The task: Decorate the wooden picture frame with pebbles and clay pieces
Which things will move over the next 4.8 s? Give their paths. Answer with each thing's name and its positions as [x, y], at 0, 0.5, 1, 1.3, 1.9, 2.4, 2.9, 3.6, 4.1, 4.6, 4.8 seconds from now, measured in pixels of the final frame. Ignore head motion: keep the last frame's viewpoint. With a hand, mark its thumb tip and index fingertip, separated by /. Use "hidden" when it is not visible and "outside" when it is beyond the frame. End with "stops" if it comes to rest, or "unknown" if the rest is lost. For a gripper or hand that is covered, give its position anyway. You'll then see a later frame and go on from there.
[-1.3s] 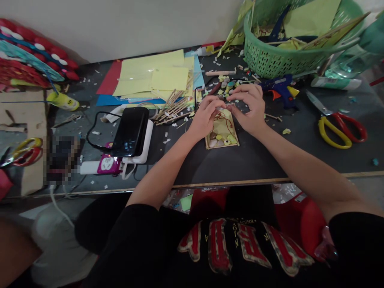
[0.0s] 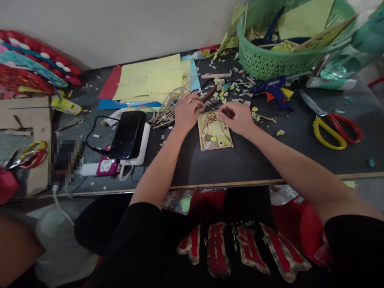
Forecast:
left hand: [206, 107]/[204, 107] [201, 104]/[199, 91] [201, 107]/[203, 105] [200, 107]/[204, 106] [201, 107]/[204, 107] [201, 107]/[204, 107] [220, 123]/[219, 112] [219, 135]/[217, 138] [207, 133]/[217, 142] [212, 135]/[212, 142] [208, 132]/[210, 140]
right hand: [220, 114]/[220, 115] [215, 126]/[213, 125] [253, 106]/[260, 94] [243, 101]/[253, 95] [216, 138]/[210, 126] [218, 139]/[211, 128] [221, 110]/[225, 92] [223, 105]/[229, 89] stops

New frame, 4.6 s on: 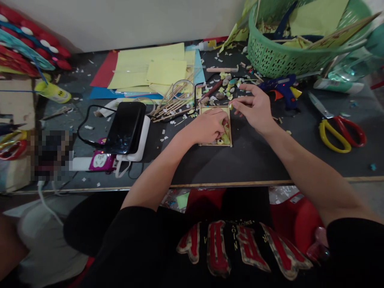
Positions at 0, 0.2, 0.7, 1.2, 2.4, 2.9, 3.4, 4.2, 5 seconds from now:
small yellow clay piece: [230, 106] [231, 106] [230, 106] [219, 124] [215, 133] [215, 135] stops
left hand: [217, 132]/[217, 140] [213, 129]/[214, 137] [214, 135]/[216, 136] [194, 93]/[193, 85] [210, 109]/[216, 107] [210, 109]/[216, 107] [211, 109]/[215, 107] [212, 110]/[213, 108] [213, 109]/[211, 106]
right hand: [231, 102]/[237, 84] [231, 102]/[237, 84] [231, 102]/[238, 83] [220, 123]/[220, 106] [215, 133]/[212, 121] [218, 135]/[208, 121] [218, 137]/[205, 122] [219, 135]/[211, 121] [218, 136]/[206, 121]

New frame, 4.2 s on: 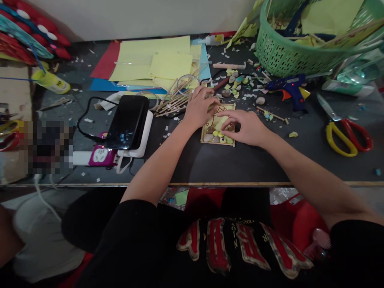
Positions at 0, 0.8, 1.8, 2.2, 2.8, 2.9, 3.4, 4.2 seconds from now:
small yellow clay piece: [220, 134] [219, 135] hidden hidden hidden hidden [232, 103] [232, 103]
left hand: [217, 107]/[218, 105] [218, 107]/[216, 103] [223, 118]/[226, 117] [224, 135]/[225, 131] [230, 110]/[227, 107] [230, 107]/[228, 105] [230, 105]/[231, 97] [232, 107]/[233, 101]

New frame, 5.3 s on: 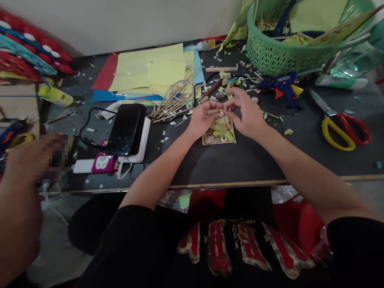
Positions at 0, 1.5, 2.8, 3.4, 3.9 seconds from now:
left hand: [225, 116]/[222, 108] [224, 118]/[226, 112] [224, 117]/[225, 112] [221, 112]/[218, 108] [222, 115]/[218, 115]
right hand: [226, 114]/[225, 91] [224, 116]/[226, 104] [225, 116]/[227, 100] [224, 116]/[229, 93] [226, 118]/[227, 98]

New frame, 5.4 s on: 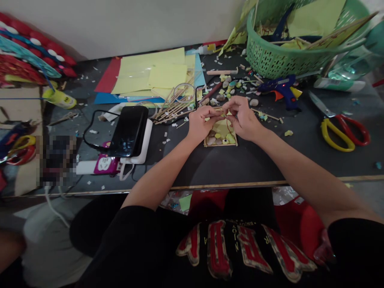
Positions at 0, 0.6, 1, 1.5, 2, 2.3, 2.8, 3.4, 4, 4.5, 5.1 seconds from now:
right hand: [228, 118]/[226, 108] [226, 119]/[226, 100] [227, 119]/[228, 99] [227, 117]/[227, 106] [228, 117]/[227, 107] [227, 117]/[226, 108] [226, 118]/[226, 105] [226, 116]/[227, 105] [226, 118]/[227, 103] [226, 119]/[230, 102] [230, 115]/[228, 107]

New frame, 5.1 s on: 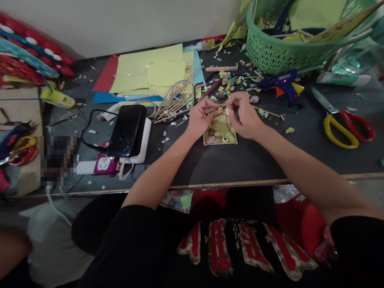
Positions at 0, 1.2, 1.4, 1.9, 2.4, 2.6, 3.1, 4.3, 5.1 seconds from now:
left hand: [225, 114]/[217, 110] [225, 115]/[221, 109] [226, 113]/[222, 108] [220, 109]/[222, 99] [220, 109]/[222, 101] stops
right hand: [230, 113]/[227, 104] [226, 114]/[227, 105] [227, 113]/[228, 103] [233, 109]/[234, 100] [233, 106]/[239, 91] [234, 104]/[237, 92] [233, 102]/[238, 83] [247, 90]/[248, 78] [246, 92]/[244, 80]

